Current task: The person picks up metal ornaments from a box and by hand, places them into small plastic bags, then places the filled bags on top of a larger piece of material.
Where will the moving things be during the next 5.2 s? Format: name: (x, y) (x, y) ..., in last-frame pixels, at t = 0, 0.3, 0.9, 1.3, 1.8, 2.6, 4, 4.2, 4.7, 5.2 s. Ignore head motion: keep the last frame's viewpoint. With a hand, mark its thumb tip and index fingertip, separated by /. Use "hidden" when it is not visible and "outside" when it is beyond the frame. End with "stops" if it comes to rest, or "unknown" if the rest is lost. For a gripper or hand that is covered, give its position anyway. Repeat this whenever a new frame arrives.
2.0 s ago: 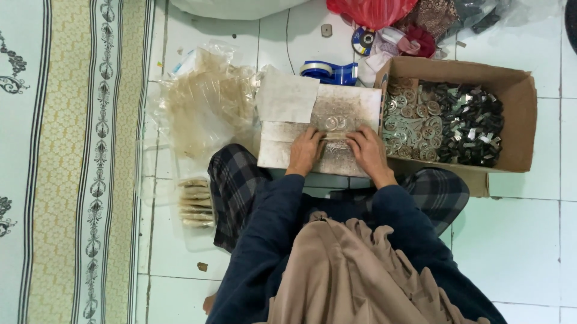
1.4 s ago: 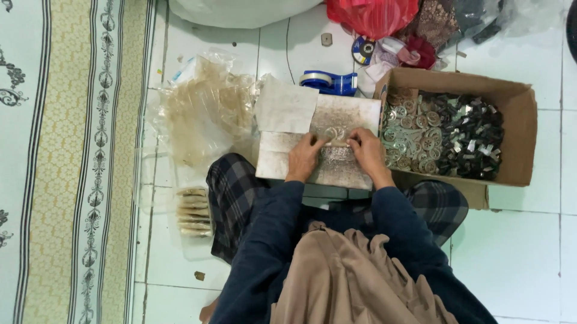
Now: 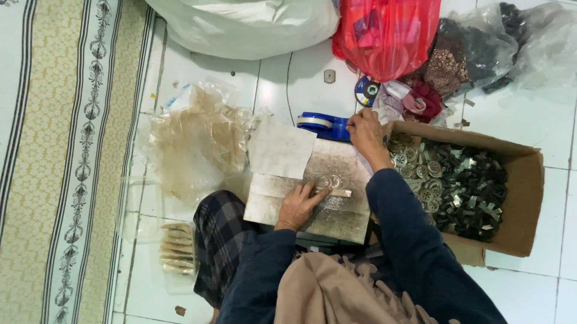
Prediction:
small plastic bag of ornaments: (332, 188) (333, 189) (333, 188) (333, 187) (333, 190) (326, 190) (331, 191) (315, 201) (184, 260) (178, 275)
left hand: (316, 194)/(329, 190) (314, 194)/(329, 190) (314, 194)/(330, 188) (315, 194)/(329, 189) (316, 196)/(330, 190) (318, 196)/(330, 192) (322, 194)/(323, 191) (304, 201)/(304, 200) (165, 259)/(169, 252) (161, 301)/(163, 291)
right hand: (348, 127)/(351, 126) (347, 124)/(345, 122) (366, 125)/(365, 114) (363, 128)/(362, 118) (367, 122)/(368, 113) (342, 191)/(326, 175) (338, 209)/(342, 191) (323, 208)/(321, 200) (203, 254)/(205, 249) (180, 275)/(187, 272)

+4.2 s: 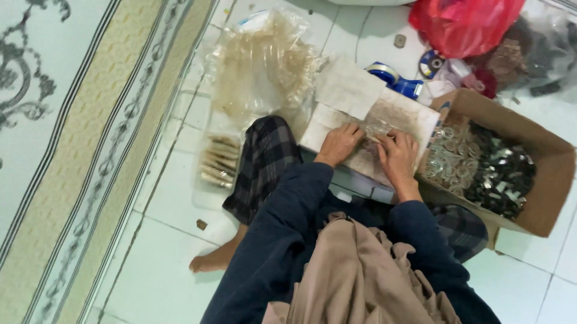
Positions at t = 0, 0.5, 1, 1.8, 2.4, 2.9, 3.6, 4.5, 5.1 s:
small plastic bag of ornaments: (372, 136) (243, 155) (214, 184) stops
white tissue sheet: (350, 88) (350, 88) (350, 88) (352, 86) (330, 115) (332, 131) (342, 138) (346, 70) (334, 93)
left hand: (361, 135)/(360, 135) (230, 145)/(233, 142) (199, 198)/(199, 193) (260, 143)/(261, 134) (333, 121)/(319, 120) (351, 131)/(349, 128) (347, 138)/(336, 132) (347, 95)/(348, 78) (399, 110)/(408, 77)
right hand: (376, 146)/(378, 138) (258, 158)/(260, 155) (216, 184)/(221, 185) (313, 104)/(316, 88) (328, 152)/(329, 150) (354, 153)/(338, 140) (354, 136)/(356, 125) (385, 188)/(384, 181) (475, 180)/(474, 173)

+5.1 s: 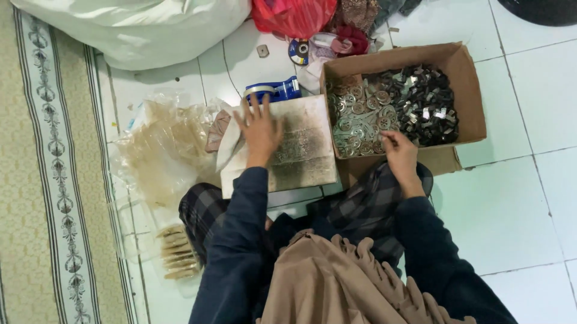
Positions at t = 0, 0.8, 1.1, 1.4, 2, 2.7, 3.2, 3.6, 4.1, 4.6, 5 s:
round metal ornament: hidden hidden hidden hidden (314, 124) (283, 126) stops
round metal ornament: hidden hidden hidden hidden (333, 124) (293, 124) stops
round metal ornament: hidden hidden hidden hidden hidden hidden hidden hidden (355, 131) (288, 134) (286, 136)
round metal ornament: hidden hidden hidden hidden hidden hidden hidden hidden (369, 131) (305, 129) (298, 133)
left hand: (282, 121)/(266, 94) (354, 138)/(354, 130) (355, 137)/(355, 132) (363, 142)/(362, 137) (307, 125)/(305, 123) (313, 122)/(317, 114) (351, 146)/(351, 149) (351, 140)/(353, 137) (353, 122)/(350, 120) (280, 134)/(281, 133) (281, 140)/(275, 131)
right hand: (385, 136)/(381, 131) (385, 133)/(383, 123) (387, 136)/(383, 134) (384, 134)/(378, 129) (337, 120)/(337, 114) (353, 113)/(350, 108) (370, 143)/(366, 141) (366, 140)/(365, 136) (371, 130)/(371, 123) (310, 128)/(309, 122) (304, 129)/(302, 122)

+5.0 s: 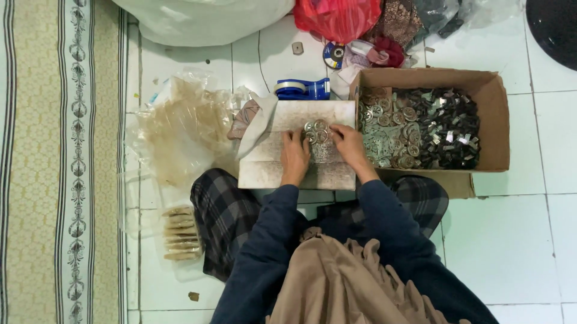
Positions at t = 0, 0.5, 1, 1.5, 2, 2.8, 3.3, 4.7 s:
round metal ornament: hidden hidden hidden (372, 131) (306, 141) stops
round metal ornament: hidden hidden hidden (385, 140) (320, 143) stops
left hand: (307, 139)/(302, 129) (372, 144)/(379, 142) (366, 144)/(368, 143) (374, 130)/(375, 124) (309, 142)/(305, 134) (361, 155)/(361, 158) (366, 150)/(367, 155) (367, 142)/(364, 145)
right hand: (331, 132)/(330, 125) (388, 152)/(383, 147) (383, 159)/(380, 159) (394, 140)/(395, 133) (334, 137)/(331, 130) (383, 157)/(381, 162) (391, 146)/(379, 143) (379, 142)/(382, 139)

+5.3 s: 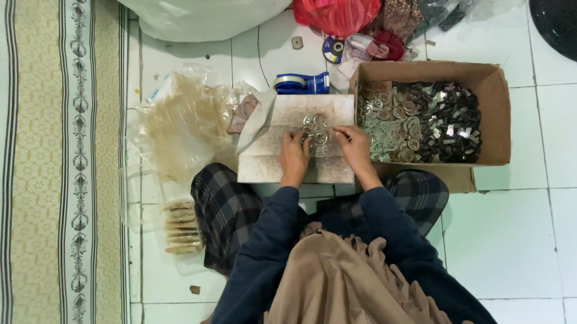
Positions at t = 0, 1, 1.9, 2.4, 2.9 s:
round metal ornament: hidden hidden (385, 118) (317, 147) (288, 151)
round metal ornament: hidden hidden (390, 118) (337, 145) (309, 154)
left hand: (310, 138)/(305, 132) (363, 135)/(364, 138) (383, 120)/(386, 116) (315, 147)/(313, 143) (278, 153)/(280, 146)
right hand: (337, 132)/(335, 126) (382, 131)/(376, 126) (393, 118)/(395, 119) (339, 146)/(343, 141) (312, 145)/(313, 135)

